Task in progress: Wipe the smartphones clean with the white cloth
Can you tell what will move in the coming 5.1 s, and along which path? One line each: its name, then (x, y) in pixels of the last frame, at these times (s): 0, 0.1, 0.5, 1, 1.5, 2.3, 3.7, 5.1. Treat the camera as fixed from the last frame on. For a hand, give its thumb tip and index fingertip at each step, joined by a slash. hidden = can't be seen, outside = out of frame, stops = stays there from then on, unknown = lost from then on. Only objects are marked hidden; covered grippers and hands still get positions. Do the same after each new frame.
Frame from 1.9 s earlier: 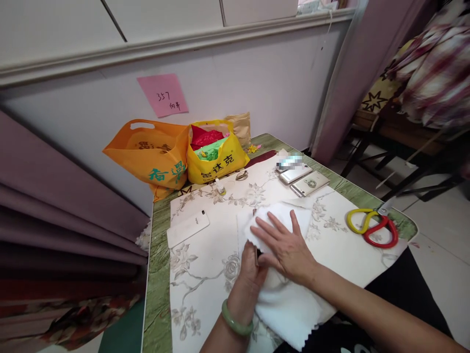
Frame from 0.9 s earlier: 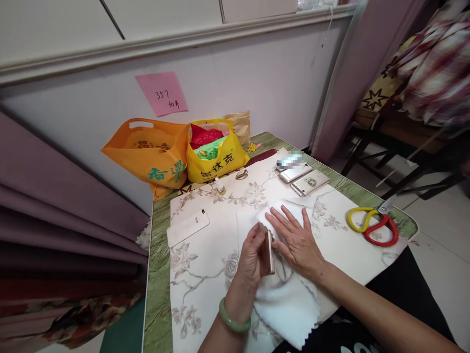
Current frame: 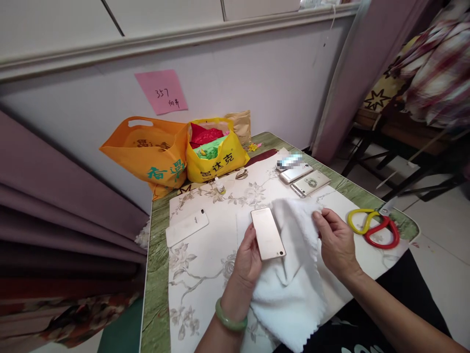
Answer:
gold smartphone: (267, 233) (267, 232) (260, 234) (260, 238) (260, 234) (259, 240) hidden (260, 229)
left hand: (257, 229)/(258, 220) (257, 228)/(259, 218) (249, 227)/(255, 224) (248, 225)/(255, 219) (245, 226)/(258, 224) (245, 224)/(256, 217) (242, 226)/(254, 222) (240, 227)/(258, 223)
right hand: (313, 214)/(311, 219) (303, 220)/(301, 222) (263, 243)/(255, 227) (253, 241)/(252, 216) (258, 275)/(255, 233) (248, 239)/(247, 216) (246, 256)/(243, 225) (267, 241)/(258, 226)

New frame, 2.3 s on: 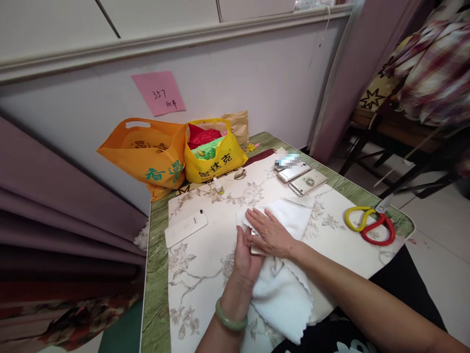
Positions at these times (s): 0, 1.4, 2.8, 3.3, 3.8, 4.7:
gold smartphone: (258, 239) hidden (259, 228) (257, 226) (259, 225) (240, 239)
left hand: (244, 224)/(255, 216) (241, 226)/(253, 221) (239, 226)/(257, 222) (241, 226)/(254, 220) (245, 226)/(254, 218) (231, 242)/(238, 228)
right hand: (247, 238)/(245, 215) (245, 255)/(242, 225) (265, 239)/(257, 225) (250, 253)/(244, 229) (254, 243)/(252, 218) (251, 239)/(245, 237)

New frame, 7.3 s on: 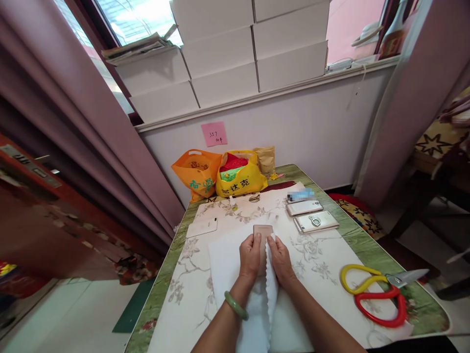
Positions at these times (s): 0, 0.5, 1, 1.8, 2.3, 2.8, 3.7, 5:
gold smartphone: (262, 244) (259, 238) (264, 252) (256, 246) (254, 260) (255, 253) (262, 254) (251, 247)
left hand: (260, 233)/(260, 245) (258, 226)/(259, 236) (265, 239)/(263, 251) (247, 244)/(255, 250) (264, 255)/(258, 262) (257, 243)/(251, 243) (265, 251)/(259, 252) (262, 252)/(261, 255)

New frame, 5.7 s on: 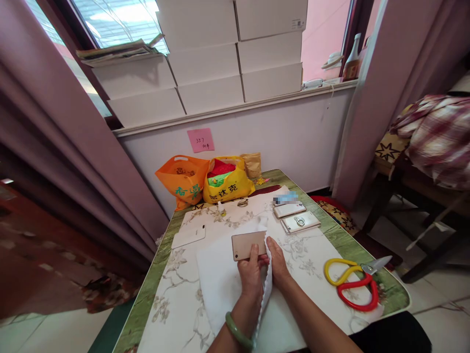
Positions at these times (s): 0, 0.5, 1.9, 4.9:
white cloth with scalloped edge: (236, 286) (243, 290) (249, 294) (252, 298)
left hand: (258, 244)/(259, 246) (259, 245)/(258, 247) (256, 261)/(255, 260) (255, 244)/(253, 257)
right hand: (268, 237)/(261, 240) (265, 240)/(261, 242) (252, 253)/(256, 250) (262, 248)/(259, 252)

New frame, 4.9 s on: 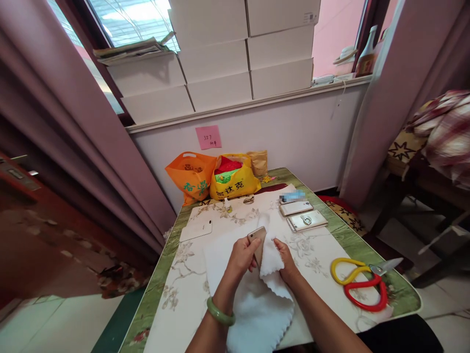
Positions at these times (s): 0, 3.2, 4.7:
gold smartphone: (257, 246) (267, 245) (261, 232)
left hand: (261, 239)/(258, 252) (271, 240)/(270, 250) (272, 230)/(271, 227)
right hand: (268, 244)/(264, 247) (272, 238)/(271, 235) (277, 232)/(274, 229)

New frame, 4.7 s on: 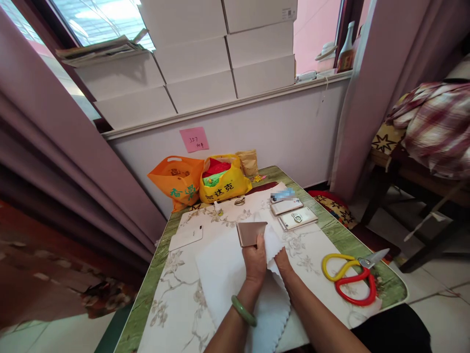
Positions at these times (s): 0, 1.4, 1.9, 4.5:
gold smartphone: (252, 235) (253, 264) (251, 256) (248, 233)
left hand: (263, 233)/(261, 230) (257, 251)/(254, 262) (255, 271)/(253, 269) (255, 235)/(252, 231)
right hand: (268, 234)/(266, 231) (262, 244)/(262, 245) (268, 240)/(265, 238) unknown

